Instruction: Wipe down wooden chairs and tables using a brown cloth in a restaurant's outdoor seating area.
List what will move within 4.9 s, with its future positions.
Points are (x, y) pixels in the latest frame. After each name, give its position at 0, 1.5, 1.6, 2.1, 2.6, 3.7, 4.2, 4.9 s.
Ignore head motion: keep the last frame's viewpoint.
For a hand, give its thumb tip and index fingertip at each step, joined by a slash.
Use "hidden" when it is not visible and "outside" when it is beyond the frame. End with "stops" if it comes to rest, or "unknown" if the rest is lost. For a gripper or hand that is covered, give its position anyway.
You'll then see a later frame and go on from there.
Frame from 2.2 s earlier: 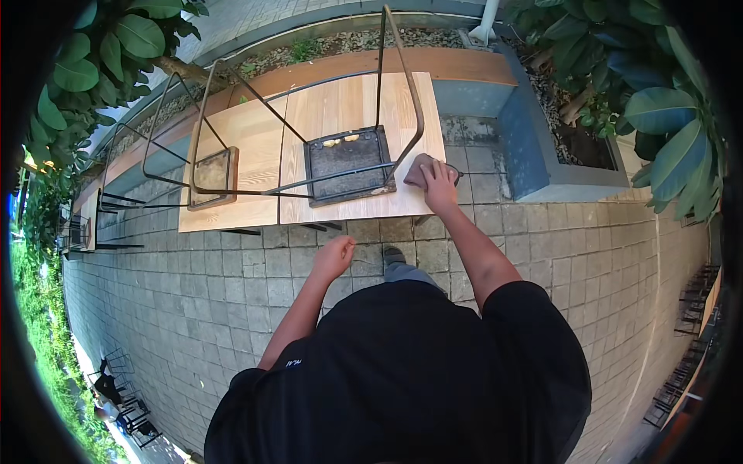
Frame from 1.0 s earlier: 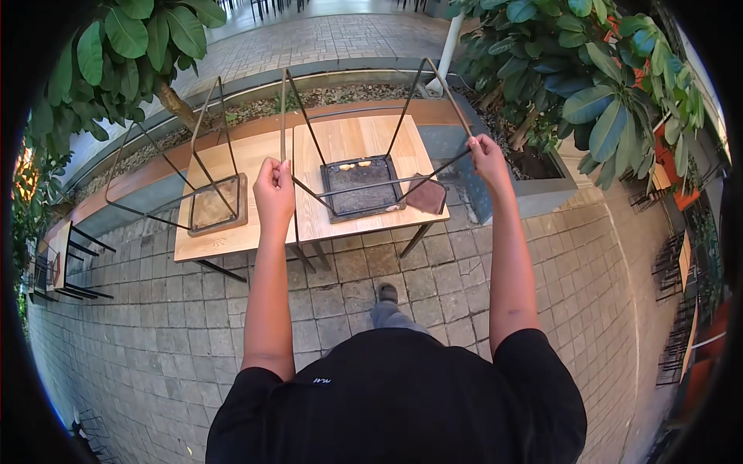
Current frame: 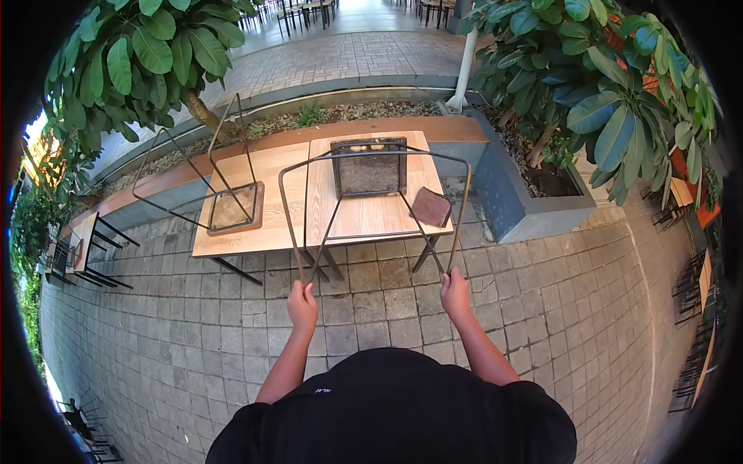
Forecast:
metal-frame stool with dark weathered wooden seat: (370, 169) (368, 171) (374, 171) (370, 171) (372, 170) (368, 179) (367, 188) (380, 198)
left hand: (311, 283)/(306, 291) (319, 203)/(311, 210) (331, 203)/(322, 210) (325, 203)/(323, 214) (326, 211)/(324, 221) (326, 252)/(328, 251) (319, 210)/(329, 225) (325, 218)/(336, 238)
right hand: (445, 273)/(449, 277) (429, 297)/(431, 297) (432, 298)/(433, 300) (446, 309)/(449, 311) (449, 228)/(445, 232) (419, 216)/(414, 224) (421, 226)/(417, 238) (438, 194)/(425, 211)

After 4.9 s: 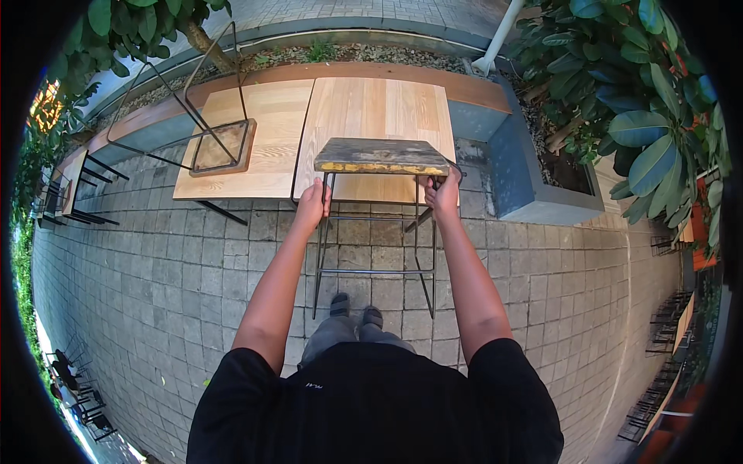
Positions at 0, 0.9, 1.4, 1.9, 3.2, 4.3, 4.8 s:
metal-frame stool with dark weathered wooden seat: (381, 158) (378, 281) (365, 290) (366, 279) (371, 253) stops
folded brown cloth: (439, 176) (439, 176) (439, 176) (439, 176) (439, 176) (442, 211) (380, 273)
left hand: (314, 174)/(324, 197) (329, 271)/(334, 273) (329, 274)/(333, 288) (335, 269)/(339, 277) (356, 264)/(354, 254) (365, 260)/(369, 259) (365, 269)/(365, 261)
right hand: (449, 165)/(430, 182) (434, 273)/(418, 276) (397, 281)/(401, 283) (396, 267)/(396, 270) (421, 232)/(426, 229) (446, 225)/(447, 223) (385, 284)/(386, 275)

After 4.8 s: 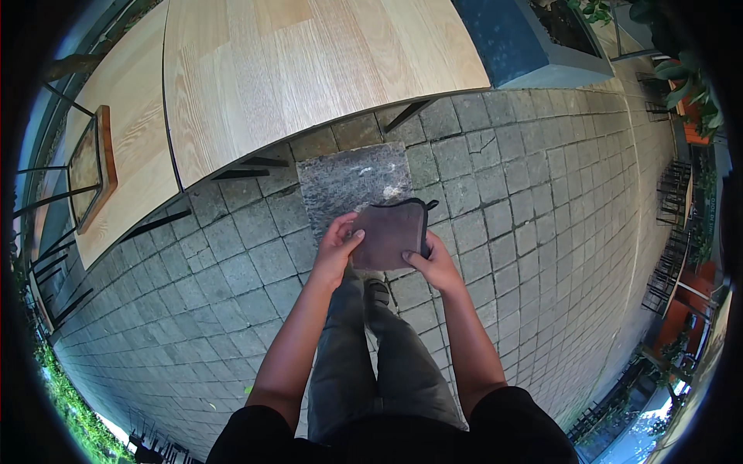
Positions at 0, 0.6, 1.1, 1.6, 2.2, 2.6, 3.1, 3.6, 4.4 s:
folded brown cloth: (389, 235) (389, 195) (401, 214) (396, 167) (394, 169) (395, 168) (397, 184) (401, 197) (399, 205)
left hand: (360, 231)/(356, 214) (331, 202)/(312, 182) stops
right hand: (403, 249)/(398, 232) (376, 206)/(381, 179) (379, 221)/(389, 191) (370, 170)/(382, 137) (372, 175)/(380, 142) (374, 176)/(379, 145) (368, 198)/(376, 161) (376, 197)/(381, 170) (381, 209)/(378, 184)

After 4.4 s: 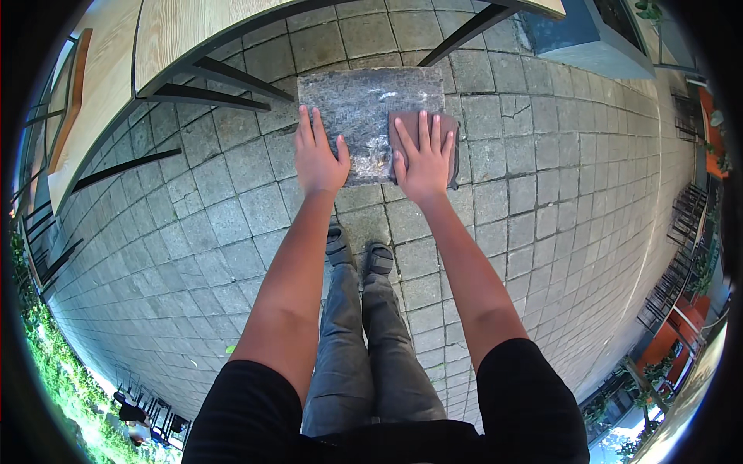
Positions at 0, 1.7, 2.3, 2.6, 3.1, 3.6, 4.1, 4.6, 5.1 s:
folded brown cloth: (423, 147) (405, 113) (402, 151) (397, 127) (388, 89) (387, 115) (386, 163) (374, 88) (379, 145)
left hand: (339, 137)/(315, 109) (339, 143)/(331, 115) (333, 138)/(317, 110) (329, 138)/(320, 127) (334, 137)/(316, 124) (331, 138)/(303, 114) (333, 140)/(304, 118) (340, 141)/(306, 117) (342, 148)/(310, 123)
right hand: (397, 151)/(397, 119) (376, 114)/(376, 83) (372, 157)/(373, 123) unknown

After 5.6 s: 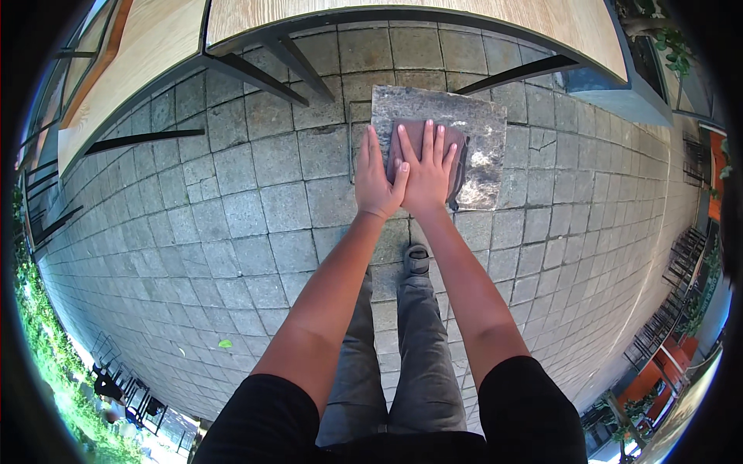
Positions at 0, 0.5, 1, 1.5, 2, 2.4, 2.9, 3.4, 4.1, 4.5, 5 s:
folded brown cloth: (426, 159) (421, 104) (411, 194) (408, 112) (406, 172) (410, 169) (416, 122) (421, 117) (427, 110) (441, 191) (445, 110)
left hand: (409, 164)/(369, 127) (400, 152)/(366, 121) (352, 144)/(370, 123) (351, 149)/(370, 132) (342, 142)/(362, 124) (355, 146)/(365, 127) (373, 145)/(368, 124) (375, 153)/(362, 131) (385, 151)/(376, 120) (393, 151)/(392, 123) (391, 149)/(392, 120)
right hand: (398, 158)/(402, 125) (389, 95)/(398, 65) (382, 203)/(389, 169) (374, 111)/(380, 75) (375, 178)/(378, 143) (384, 171)/(387, 138) (385, 123)/(389, 89) unknown

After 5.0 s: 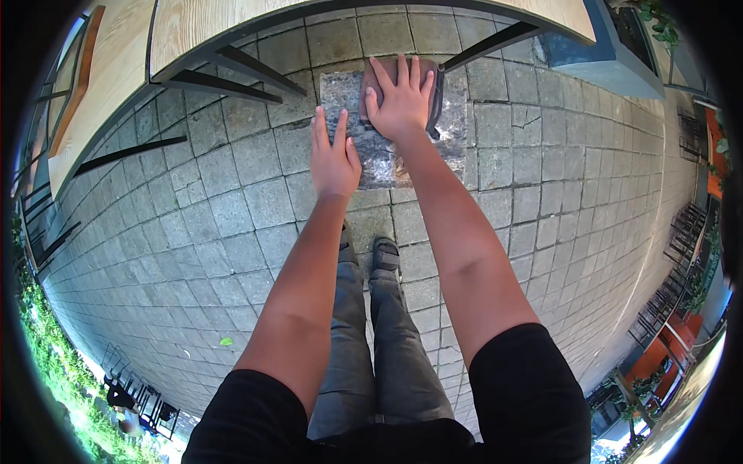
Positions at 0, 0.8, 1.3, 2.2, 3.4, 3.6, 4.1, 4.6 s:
folded brown cloth: (401, 94) (411, 159) (410, 100) (421, 94) (435, 81) (439, 95) (344, 89) (348, 133)
left hand: (349, 139)/(346, 110) (344, 139)/(339, 108) (345, 138)/(341, 108) (344, 138)/(340, 109) (344, 144)/(339, 113) (351, 144)/(335, 115) (348, 147)/(316, 123) (291, 153)/(286, 140)
right hand: (371, 92)/(376, 59) (380, 156)/(389, 123) (379, 103)/(391, 67) (383, 89)/(407, 56) (421, 86)/(423, 64) (408, 79)/(425, 64) (313, 98)/(312, 68) (320, 149)/(320, 132)

